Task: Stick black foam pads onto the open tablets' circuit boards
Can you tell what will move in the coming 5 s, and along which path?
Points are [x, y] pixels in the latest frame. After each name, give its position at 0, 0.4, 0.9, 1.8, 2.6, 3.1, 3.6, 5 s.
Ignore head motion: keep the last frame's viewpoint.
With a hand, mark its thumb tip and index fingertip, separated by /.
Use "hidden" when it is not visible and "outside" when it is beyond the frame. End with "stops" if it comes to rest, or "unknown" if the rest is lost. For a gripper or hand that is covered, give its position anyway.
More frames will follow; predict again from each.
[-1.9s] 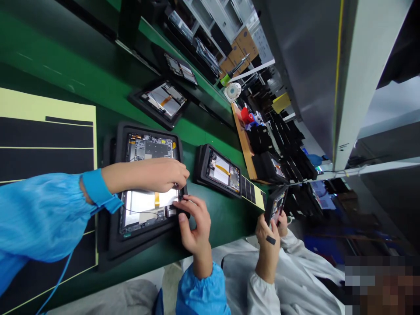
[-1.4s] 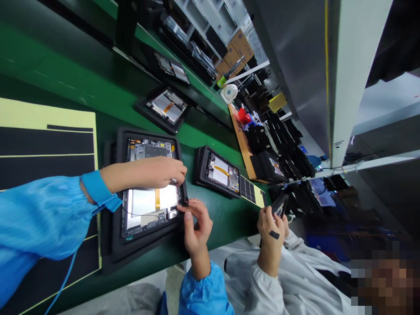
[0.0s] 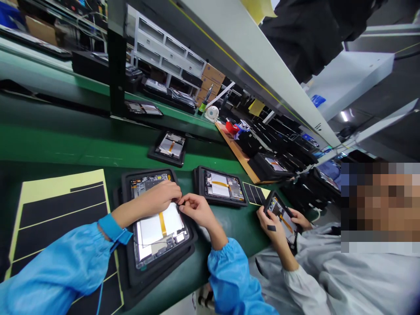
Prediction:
right hand: [177, 207]/[179, 207] [179, 205]/[179, 198] [169, 228]/[171, 208] [176, 204]/[171, 203] [178, 205]/[173, 209] [178, 205]/[174, 209] [176, 203]/[174, 207] [181, 203]/[178, 207]

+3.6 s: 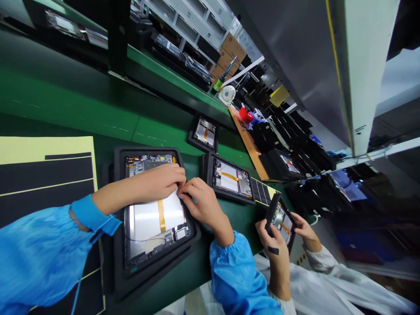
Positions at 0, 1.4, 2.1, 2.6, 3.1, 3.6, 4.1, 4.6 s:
left hand: [175, 183]/[176, 192] [173, 184]/[179, 193] [174, 182]/[178, 194] [174, 181]/[178, 194] [175, 182]/[179, 194] [174, 181]/[178, 192] [174, 181]/[179, 192] [144, 189]/[150, 172]
right hand: [180, 194]/[177, 197] [186, 194]/[183, 198] [186, 191]/[182, 195] [184, 196]/[177, 196] [186, 193]/[182, 198] [185, 193]/[181, 197] [187, 199]/[183, 190] [190, 205]/[187, 195]

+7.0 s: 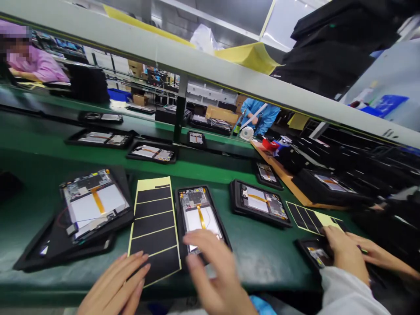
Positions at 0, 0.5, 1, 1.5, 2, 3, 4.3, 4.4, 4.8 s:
small black foam strip: [158, 187] [159, 190] [160, 194] [162, 192] [179, 188] [220, 236] [223, 231] [223, 229] [222, 235]
left hand: [139, 277]/[153, 254] [158, 230]/[164, 219] [162, 223]/[163, 207] [163, 221]/[163, 207] [170, 211]/[175, 202] [214, 245]/[217, 246] [221, 230]/[220, 232] [221, 226]/[219, 225] [212, 240]/[220, 245]
right hand: [185, 261]/[175, 247] [163, 192]/[157, 192] [163, 193]/[157, 195] [161, 192]/[160, 194] [179, 187]/[180, 191] [221, 248]/[225, 224] [220, 237]/[223, 216] [219, 236]/[224, 212] [224, 234]/[231, 214]

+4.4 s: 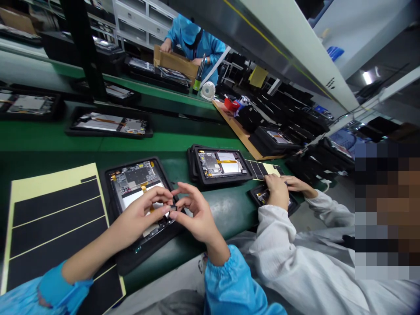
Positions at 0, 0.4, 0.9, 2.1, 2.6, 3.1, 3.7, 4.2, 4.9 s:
small black foam strip: [173, 207] [174, 212] [169, 217] [173, 214] [171, 213] [169, 218] [169, 217] [170, 216] [176, 215]
left hand: [170, 203]/[171, 201] [162, 220]/[174, 221] [153, 220]/[165, 219] [174, 206]/[174, 213] [176, 195]/[174, 198] [160, 218]/[165, 222] [156, 221]/[167, 224] [155, 222]/[170, 222] [159, 228]/[170, 223]
right hand: [168, 216]/[175, 185] [178, 209]/[187, 184] [174, 214]/[182, 193] [173, 219]/[173, 196] [170, 219]/[172, 189] [167, 220]/[165, 192] [173, 221]/[168, 194] [170, 221]/[166, 197] [176, 219]/[178, 193]

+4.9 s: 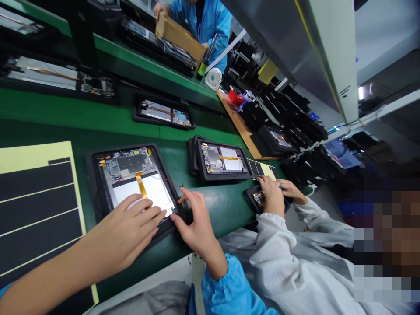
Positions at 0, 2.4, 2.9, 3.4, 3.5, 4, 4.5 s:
right hand: [173, 214]/[178, 188] [180, 211]/[171, 205] stops

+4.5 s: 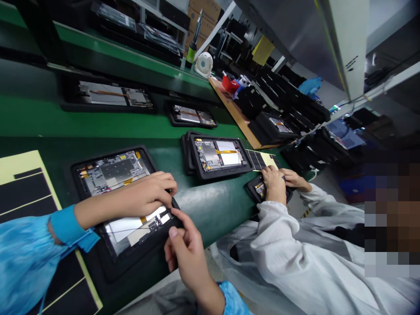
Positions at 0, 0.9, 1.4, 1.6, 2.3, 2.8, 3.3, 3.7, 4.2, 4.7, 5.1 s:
small black foam strip: [28, 173] [28, 173] [28, 173] [28, 173] [28, 173] [28, 173] [40, 163] [33, 160] [15, 78] [188, 187] [171, 205]
left hand: [165, 197]/[167, 213] [168, 204]/[165, 208] [168, 205]/[167, 207] [166, 205]/[167, 207] [149, 234]/[163, 218] [64, 259]/[63, 226] [65, 268]/[62, 234] [65, 270]/[62, 235] [50, 280]/[60, 240] [159, 192]/[169, 198] [146, 172]/[154, 182]
right hand: [172, 224]/[167, 211] [162, 233]/[168, 208] [164, 238]/[166, 213] [167, 234]/[166, 212] [176, 225]/[168, 214] [38, 158]/[25, 162] [65, 163]/[51, 173] [57, 160]/[49, 166] [68, 102]/[65, 107] [190, 195]/[192, 176] [173, 223]/[174, 197]

